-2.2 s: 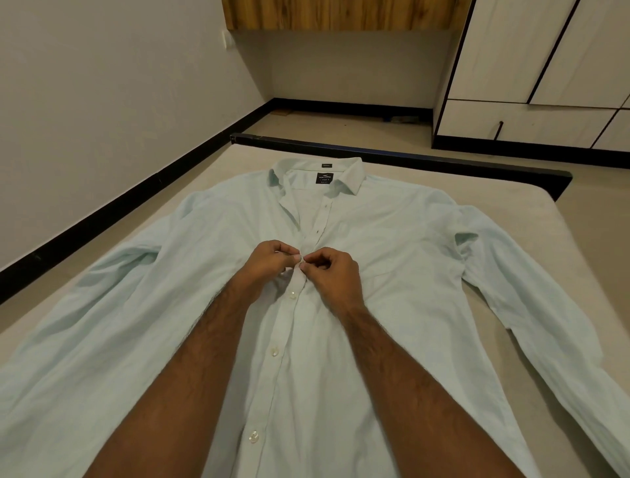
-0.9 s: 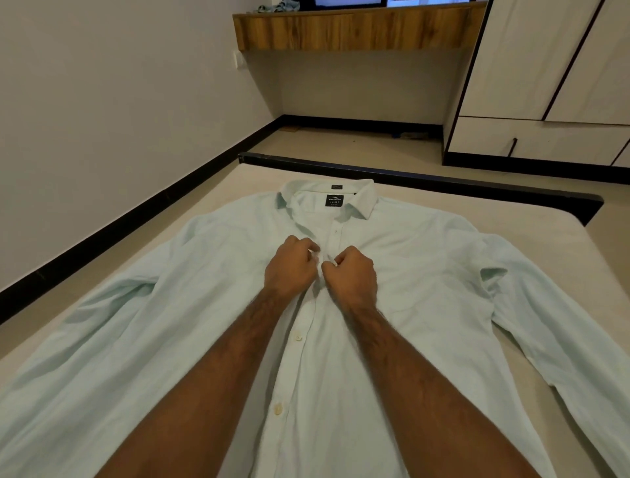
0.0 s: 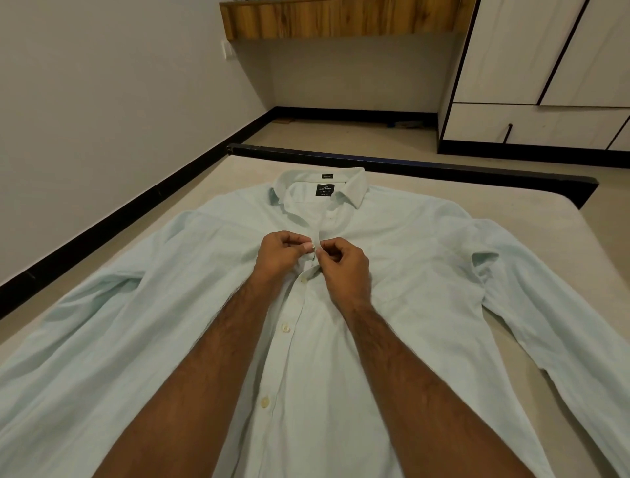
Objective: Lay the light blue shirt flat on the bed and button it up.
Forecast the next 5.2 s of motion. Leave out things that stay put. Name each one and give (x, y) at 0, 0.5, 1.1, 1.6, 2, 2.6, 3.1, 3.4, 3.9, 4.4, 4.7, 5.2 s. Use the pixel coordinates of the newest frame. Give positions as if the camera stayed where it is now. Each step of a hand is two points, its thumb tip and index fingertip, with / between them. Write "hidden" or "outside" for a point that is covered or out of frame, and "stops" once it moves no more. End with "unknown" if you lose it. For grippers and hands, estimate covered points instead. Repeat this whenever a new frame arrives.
light blue shirt: (310, 335) (311, 336) (310, 339) (289, 370) (289, 370) (289, 370) (287, 367) outside outside (312, 373) (315, 365) (311, 361)
left hand: (310, 246)/(308, 243) (311, 243)/(311, 247) (306, 248)/(306, 249) (303, 296)/(287, 263) outside outside outside outside outside (287, 283)/(298, 259) (315, 269)/(310, 260) (307, 263)/(309, 260)
right hand: (320, 248)/(320, 247) (320, 250)/(312, 249) (322, 249)/(323, 249) (305, 318)/(330, 279) outside outside outside unknown

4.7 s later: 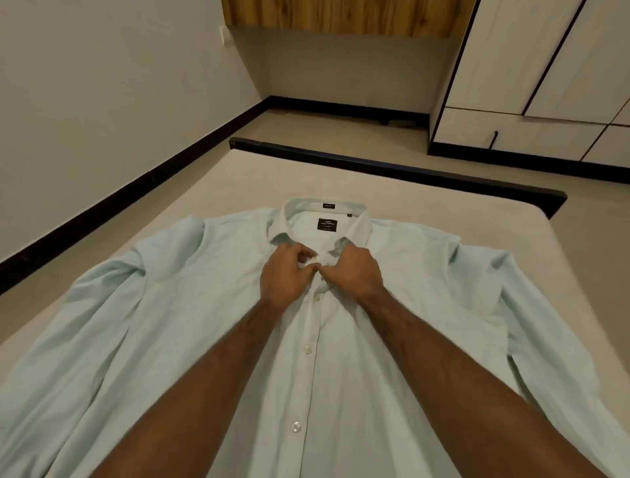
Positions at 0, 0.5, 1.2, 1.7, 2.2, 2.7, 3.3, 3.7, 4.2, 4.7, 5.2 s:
light blue shirt: (315, 350) (312, 346) (314, 349) (315, 348) (315, 345) (316, 337) (315, 339) stops
left hand: (317, 264)/(313, 256) (310, 258)/(312, 256) (318, 257)/(317, 259) (315, 266)/(305, 255) (316, 255)/(301, 245) (315, 236)/(312, 227) (301, 231)/(293, 230) (321, 241)/(316, 243) (315, 237)/(314, 242) (315, 244)/(313, 245) (315, 244)/(317, 245)
right hand: (324, 266)/(335, 253) (324, 259)/(325, 258) (329, 265)/(317, 261) (317, 260)/(319, 262) (327, 250)/(329, 251) (341, 240)/(346, 242) (335, 241)/(340, 247) (328, 244)/(333, 250) (324, 247)/(327, 250) stops

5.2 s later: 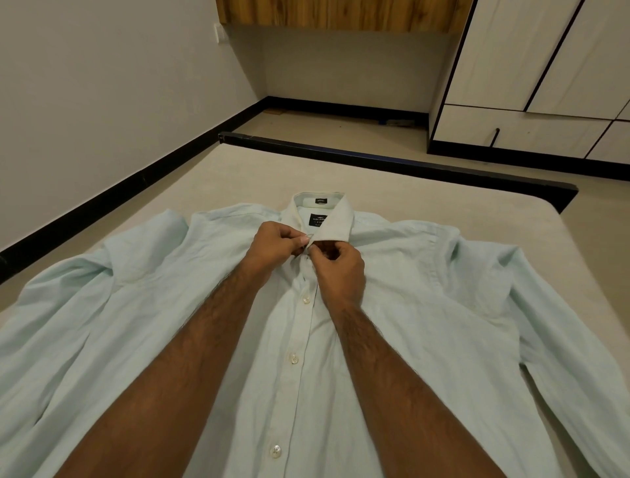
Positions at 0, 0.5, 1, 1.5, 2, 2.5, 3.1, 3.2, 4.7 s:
left hand: (304, 240)/(307, 242) (308, 243)/(311, 246) (305, 243)/(306, 245) (305, 239)/(304, 245) (303, 227)/(289, 203) (230, 211)/(223, 210) (288, 257)/(310, 239) (295, 254)/(309, 243) (310, 262)/(308, 258)
right hand: (311, 242)/(318, 247) (308, 244)/(320, 244) (313, 245)/(322, 240) (317, 248)/(322, 238) (336, 252)/(333, 240) (312, 274)/(314, 255) (301, 256)/(314, 255) (316, 257)/(321, 260) (324, 261)/(316, 259)

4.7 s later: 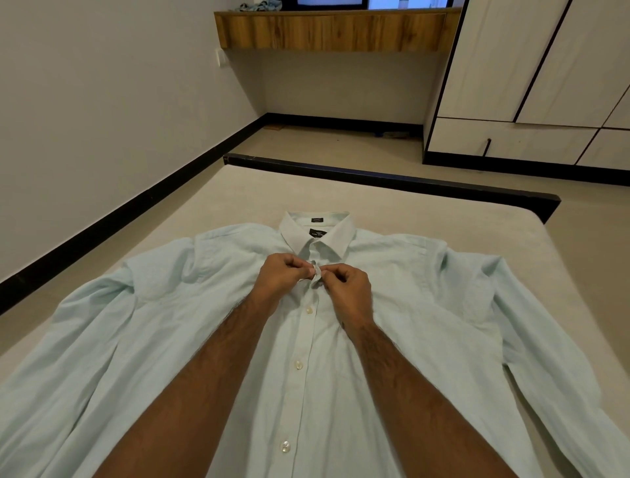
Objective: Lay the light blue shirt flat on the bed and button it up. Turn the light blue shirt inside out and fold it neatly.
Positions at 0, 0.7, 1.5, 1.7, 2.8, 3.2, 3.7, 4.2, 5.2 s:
left hand: (312, 275)/(311, 272) (310, 272)/(310, 269) (242, 257)/(227, 222) (198, 267)/(185, 246) (396, 299)/(225, 121) unknown
right hand: (325, 274)/(317, 272) (313, 276)/(319, 276) (327, 280)/(318, 281) (318, 290)/(315, 286) unknown

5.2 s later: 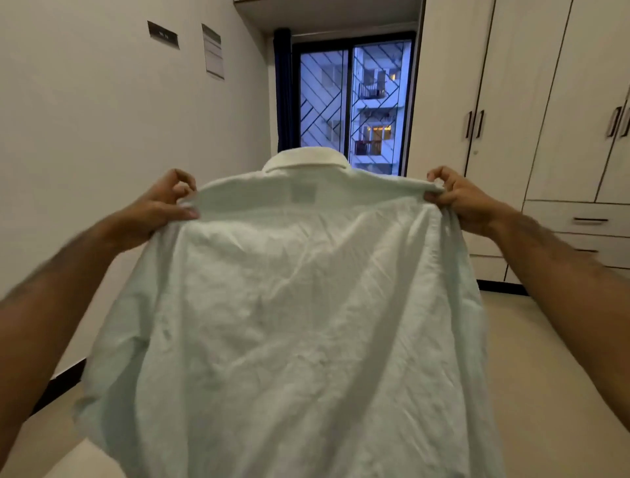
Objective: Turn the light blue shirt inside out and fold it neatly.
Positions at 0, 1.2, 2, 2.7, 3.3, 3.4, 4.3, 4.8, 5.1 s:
light blue shirt: (305, 325) (319, 383) (332, 389) (337, 391) (340, 385) (341, 384) (338, 381) (336, 401) (337, 413)
left hand: (195, 214)/(197, 197) (274, 326)/(278, 309) (339, 414)/(340, 391) outside/(376, 472) (376, 423)/(371, 430) (398, 431)/(379, 422) (306, 416)/(306, 423) outside outside
right hand: (429, 202)/(430, 187) (366, 321)/(363, 313) (422, 413)/(428, 396) (421, 447)/(431, 450) (435, 455)/(418, 414) (428, 455)/(414, 402) (444, 428)/(446, 436) outside outside

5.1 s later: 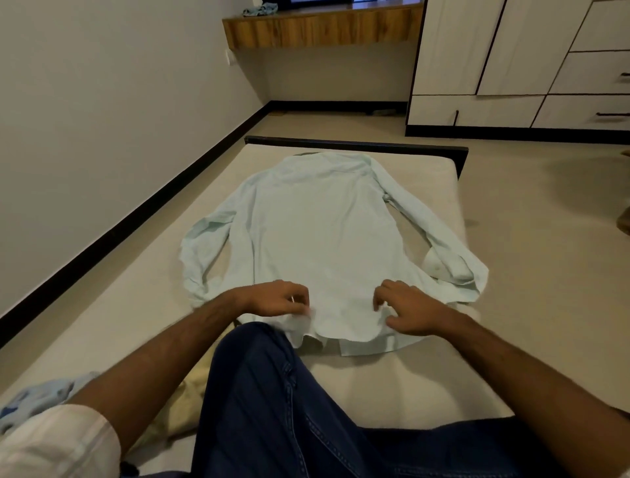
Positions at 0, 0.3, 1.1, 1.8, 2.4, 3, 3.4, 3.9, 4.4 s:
light blue shirt: (320, 248) (317, 255) (317, 253) (318, 256) (316, 257) (312, 255) (312, 255) (317, 234) (309, 225)
left hand: (299, 307)/(298, 307) (223, 326)/(214, 307) (215, 339)/(223, 345) (214, 322)/(212, 305) (209, 295)/(209, 265) (234, 287)/(238, 277) (340, 262)/(344, 246) (388, 226)/(381, 212) (379, 210)/(376, 190)
right hand: (381, 321)/(372, 310) (310, 354)/(286, 321) (294, 306)/(286, 305) (299, 360)/(281, 352) (296, 311)/(289, 291) (366, 302)/(376, 275) (397, 263)/(409, 260) (393, 212)/(396, 201) (378, 182)/(389, 178)

